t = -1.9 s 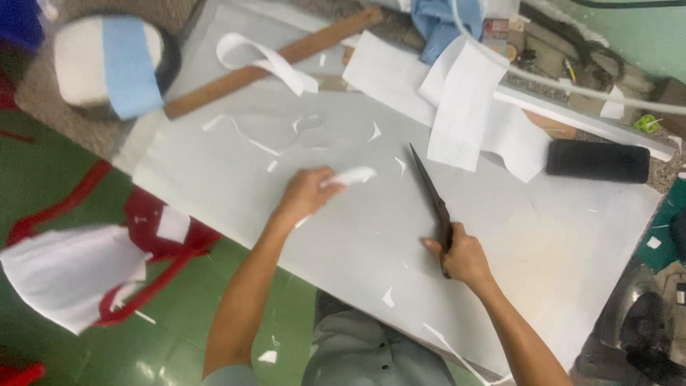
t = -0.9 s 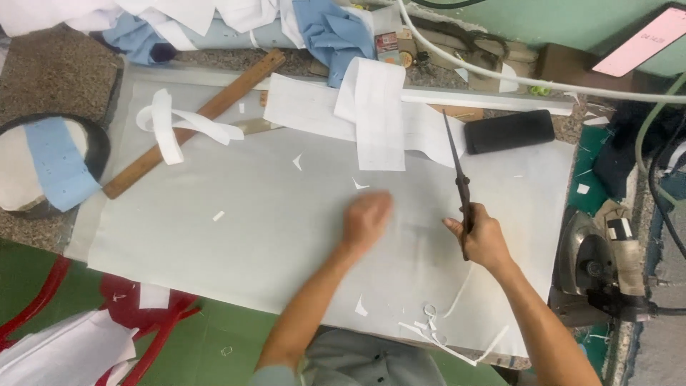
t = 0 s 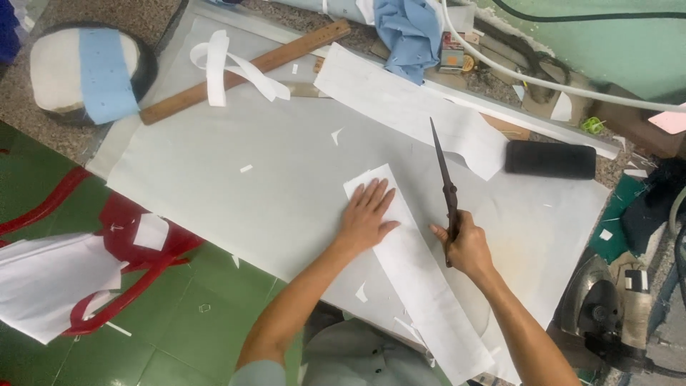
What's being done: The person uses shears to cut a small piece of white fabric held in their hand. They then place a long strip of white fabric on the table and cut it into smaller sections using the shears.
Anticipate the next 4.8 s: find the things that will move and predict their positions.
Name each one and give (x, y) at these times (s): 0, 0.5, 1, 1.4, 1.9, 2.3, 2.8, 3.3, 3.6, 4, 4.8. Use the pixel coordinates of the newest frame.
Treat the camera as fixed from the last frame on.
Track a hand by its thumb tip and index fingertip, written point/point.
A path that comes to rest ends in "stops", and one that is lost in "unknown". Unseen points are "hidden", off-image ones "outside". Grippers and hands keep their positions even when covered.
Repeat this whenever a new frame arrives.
large dark shears: (450, 191) (392, 211) (408, 216) (445, 326) (416, 324) (413, 316) (436, 341) (416, 320) (420, 330) (407, 324) (400, 315)
long white fabric strip: (416, 273) (297, 202) (293, 203) (293, 203) (298, 210) (294, 215) (305, 213) (299, 216) stops
left hand: (399, 223)/(394, 192) (260, 160)/(239, 129) (393, 308)/(385, 282) (341, 304)/(334, 294) (354, 290)/(360, 290) (355, 296)/(358, 289) (356, 293)/(359, 286) (351, 299)/(353, 292) (361, 297)/(362, 288) stops
right hand: (434, 229)/(452, 222) (384, 244)/(403, 234) (413, 248)/(425, 254) (470, 357)/(458, 351) (439, 359)/(427, 354) (434, 353)/(423, 350) (458, 380)/(449, 352) (436, 359)/(426, 359) (441, 367)/(426, 360) (422, 362)/(407, 347) (412, 349)/(412, 354)

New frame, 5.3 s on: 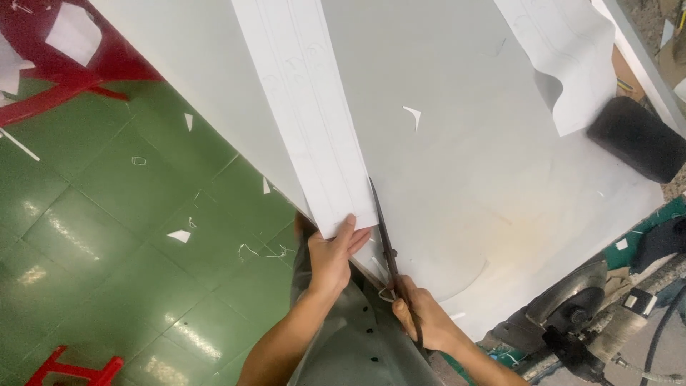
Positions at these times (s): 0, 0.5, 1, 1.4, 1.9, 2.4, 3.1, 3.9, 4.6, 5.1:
large dark shears: (389, 254) (395, 252) (387, 226) (384, 225) (384, 225) (386, 223) (407, 253) (409, 250) (405, 241) (405, 240)
long white fabric strip: (300, 91) (300, 93) (297, 82) (294, 78) (293, 77) (293, 73) (313, 131) (319, 134) (316, 129) (314, 125)
left hand: (352, 219)/(354, 212) (351, 218)/(355, 210) (350, 219)/(355, 213) (349, 218)/(353, 220) (350, 218)/(354, 213) (351, 218)/(354, 213) (383, 262)/(387, 257) (374, 222)/(358, 190) (370, 213)/(353, 178) (371, 212)/(353, 177)
right hand: (395, 300)/(386, 297) (400, 297)/(400, 303) (397, 274)/(388, 268) (391, 272)/(384, 264) (390, 272)/(385, 269) (394, 272)/(383, 261) (418, 300)/(410, 292) (421, 300)/(404, 279) (414, 289)/(408, 281) (411, 288)/(407, 283)

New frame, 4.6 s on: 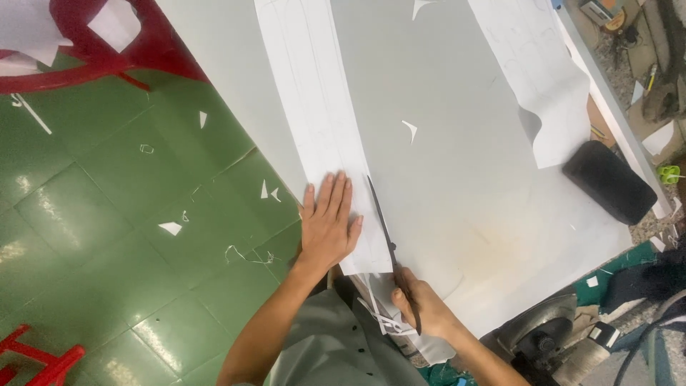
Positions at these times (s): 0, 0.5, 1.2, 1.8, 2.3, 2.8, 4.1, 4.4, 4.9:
large dark shears: (390, 247) (390, 245) (377, 213) (375, 191) (372, 191) (371, 187) (356, 133) (356, 129) (353, 125)
left hand: (361, 215)/(350, 180) (362, 214)/(350, 179) (358, 216)/(342, 182) (339, 159)/(326, 116) (333, 105)/(331, 63) (332, 104)/(331, 63) (331, 103)/(320, 60) (330, 103)/(319, 59) (329, 102)/(315, 54)
right hand: (393, 291)/(388, 287) (390, 288)/(387, 288) (375, 251)/(374, 251) (374, 222)/(373, 236) (372, 229)/(378, 242) (367, 225)/(377, 240) (353, 159)/(361, 175) (350, 156)/(360, 171) (344, 147)/(355, 168)

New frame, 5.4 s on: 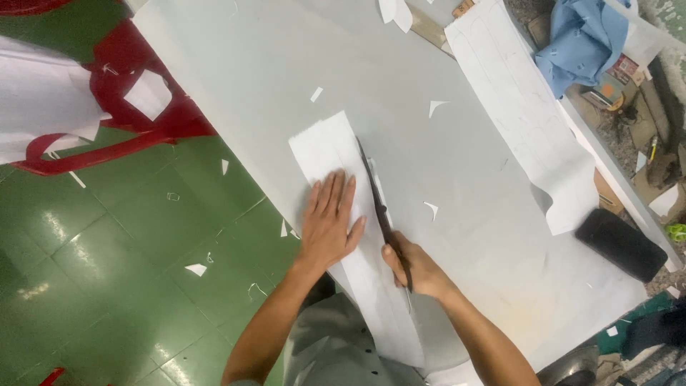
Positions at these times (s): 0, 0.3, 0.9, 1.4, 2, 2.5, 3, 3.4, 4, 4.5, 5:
large dark shears: (381, 210) (388, 237) (386, 227) (385, 226) (386, 227) (383, 209) (385, 207) (434, 198) (514, 244) (431, 262) (408, 296)
long white fabric strip: (361, 241) (364, 255) (359, 248) (357, 246) (357, 246) (357, 246) (357, 246) (347, 219) (321, 171) (312, 119) (309, 117)
thin looped white fabric trimming: hidden (381, 172) (381, 172) (381, 172) (381, 172) (381, 172) (381, 172) (412, 172) (487, 318) outside outside
left hand: (366, 216)/(354, 176) (359, 188)/(360, 157) (357, 189)/(348, 152) (357, 189)/(350, 152) (358, 190)/(350, 152) (358, 189)/(346, 151) (358, 189)/(346, 151) (346, 151)/(327, 104) (452, 307)/(456, 299) (322, 111)/(294, 74) (308, 246)/(304, 243)
right hand: (381, 240)/(383, 255) (393, 275)/(395, 283) (389, 267)/(388, 271) (385, 264)/(385, 268) (389, 265)/(390, 274) (385, 240)/(388, 252) (387, 235)/(395, 246) (425, 230)/(422, 240) (493, 285)/(490, 271) (427, 307)/(424, 295) (428, 336)/(419, 333)

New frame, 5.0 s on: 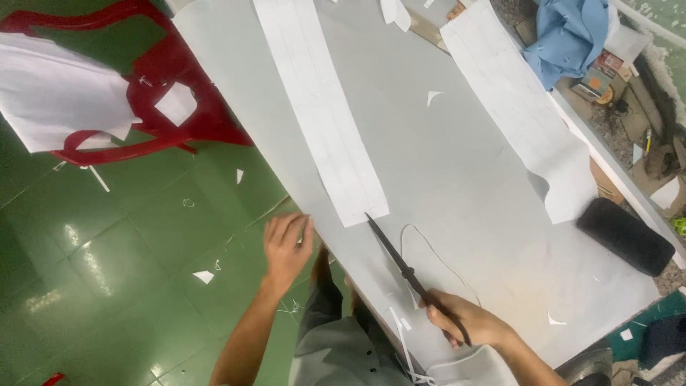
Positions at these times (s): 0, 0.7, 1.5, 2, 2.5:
large dark shears: (407, 273) (403, 270) (399, 305) (378, 277) (377, 275)
long white fabric strip: (317, 99) (321, 106) (329, 132) (330, 141) (332, 145)
left hand: (311, 221)/(308, 217) (396, 358)/(409, 344) (352, 237)/(358, 235) (351, 242)/(355, 246) (350, 242)/(348, 258)
right hand: (426, 308)/(419, 313) (424, 311)/(418, 314) (412, 347)/(397, 346) (380, 317)/(367, 310) (376, 313)/(368, 310)

